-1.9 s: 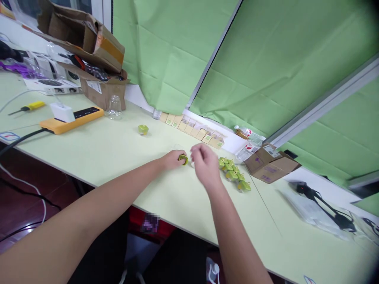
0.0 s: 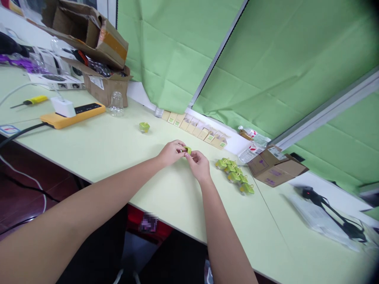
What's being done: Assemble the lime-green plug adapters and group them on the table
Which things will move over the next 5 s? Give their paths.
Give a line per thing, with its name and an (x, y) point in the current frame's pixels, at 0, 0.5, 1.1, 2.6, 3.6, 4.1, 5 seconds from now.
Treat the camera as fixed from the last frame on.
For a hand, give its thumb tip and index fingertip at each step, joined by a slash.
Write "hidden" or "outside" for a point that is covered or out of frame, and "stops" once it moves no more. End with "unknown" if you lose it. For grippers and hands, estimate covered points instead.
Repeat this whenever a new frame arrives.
lime-green plug adapter: (188, 150) (185, 151) (187, 152) (187, 152) (188, 156) (196, 154) (194, 155)
left hand: (187, 153)/(188, 153) (186, 154)/(185, 153) (189, 154)/(188, 152) (187, 154)/(185, 154) (184, 154)/(181, 153) stops
right hand: (187, 154)/(188, 156) (188, 154)/(188, 155) (190, 154)/(190, 153) (190, 153)/(188, 152) (188, 154)/(187, 154) (194, 151)/(194, 152) (196, 154)/(193, 151)

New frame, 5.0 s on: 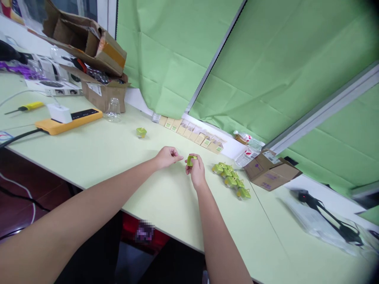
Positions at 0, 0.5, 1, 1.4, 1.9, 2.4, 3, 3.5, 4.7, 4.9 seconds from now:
lime-green plug adapter: (191, 160) (190, 162) (190, 164) (191, 163) (190, 164) (182, 175) (181, 177) (181, 177) (183, 174) (183, 174)
left hand: (185, 159)/(177, 158) (184, 159)/(181, 160) (180, 161)/(181, 160) (183, 162)/(181, 159) (182, 162)/(182, 159) (178, 166)/(182, 165) (177, 167)/(181, 166) (176, 166)/(181, 166) (181, 166)/(182, 165) (180, 166)/(182, 165)
right hand: (192, 159)/(189, 156) (185, 159)/(186, 158) (182, 161)/(184, 159) (183, 160)/(184, 160) (183, 161)/(183, 158) (179, 165)/(180, 168) (176, 166)/(179, 168) (177, 166)/(179, 168) (182, 164)/(183, 163) (182, 164)/(183, 164)

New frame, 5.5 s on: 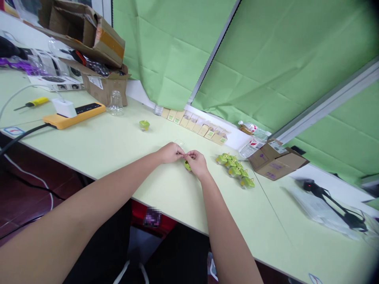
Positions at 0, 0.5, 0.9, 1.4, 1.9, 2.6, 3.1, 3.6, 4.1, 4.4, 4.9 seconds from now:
lime-green plug adapter: (188, 166) (188, 166) (188, 165) (189, 165) (188, 165) (189, 155) (190, 154) (181, 148) stops
left hand: (183, 157)/(186, 159) (183, 157)/(187, 156) (184, 156)/(187, 156) (184, 157)/(187, 157) (184, 156)/(186, 157) (194, 151)/(196, 159) (190, 148)/(191, 153) (182, 141)/(187, 148) stops
right hand: (185, 156)/(186, 156) (185, 155)/(187, 154) (185, 155)/(186, 154) (186, 156)/(186, 156) (185, 155)/(187, 155) (194, 148)/(194, 148) (202, 146)/(202, 145) (199, 148)/(199, 148) (198, 149)/(198, 149) stops

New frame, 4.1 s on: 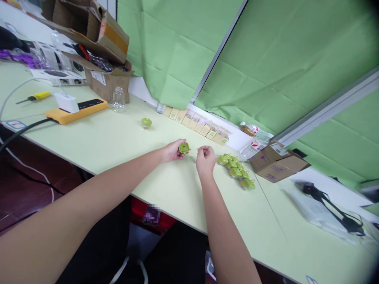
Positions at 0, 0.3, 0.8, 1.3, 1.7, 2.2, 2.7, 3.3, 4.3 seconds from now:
left hand: (187, 141)/(189, 148) (187, 141)/(189, 147) (187, 141)/(189, 148) (187, 142)/(189, 148) (187, 142)/(189, 148) (188, 141)/(189, 148) (191, 140)/(190, 149) (192, 141)/(192, 150) (194, 145)/(195, 148)
right hand: (200, 149)/(200, 149) (199, 149)/(198, 149) (198, 149)/(198, 149) (197, 149)/(197, 149) (196, 149)/(195, 148) (194, 148)/(194, 148) (195, 148)/(195, 148) (193, 148)/(193, 150) (190, 150)/(189, 151)

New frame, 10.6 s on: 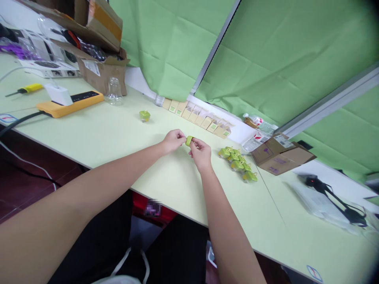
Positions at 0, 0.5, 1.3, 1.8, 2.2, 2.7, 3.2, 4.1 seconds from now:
left hand: (185, 141)/(184, 139) (189, 142)/(189, 143) (189, 142)/(189, 143) (192, 139)/(192, 143) (195, 139)/(194, 145) (194, 138)/(193, 144) (195, 140)/(194, 146) (195, 140)/(192, 143)
right hand: (190, 141)/(189, 138) (191, 142)/(190, 141) (192, 144)/(190, 142) (191, 144)/(190, 145) (189, 143)/(190, 146) (190, 144)/(190, 143) (188, 145)/(186, 143) (190, 144)/(190, 144)

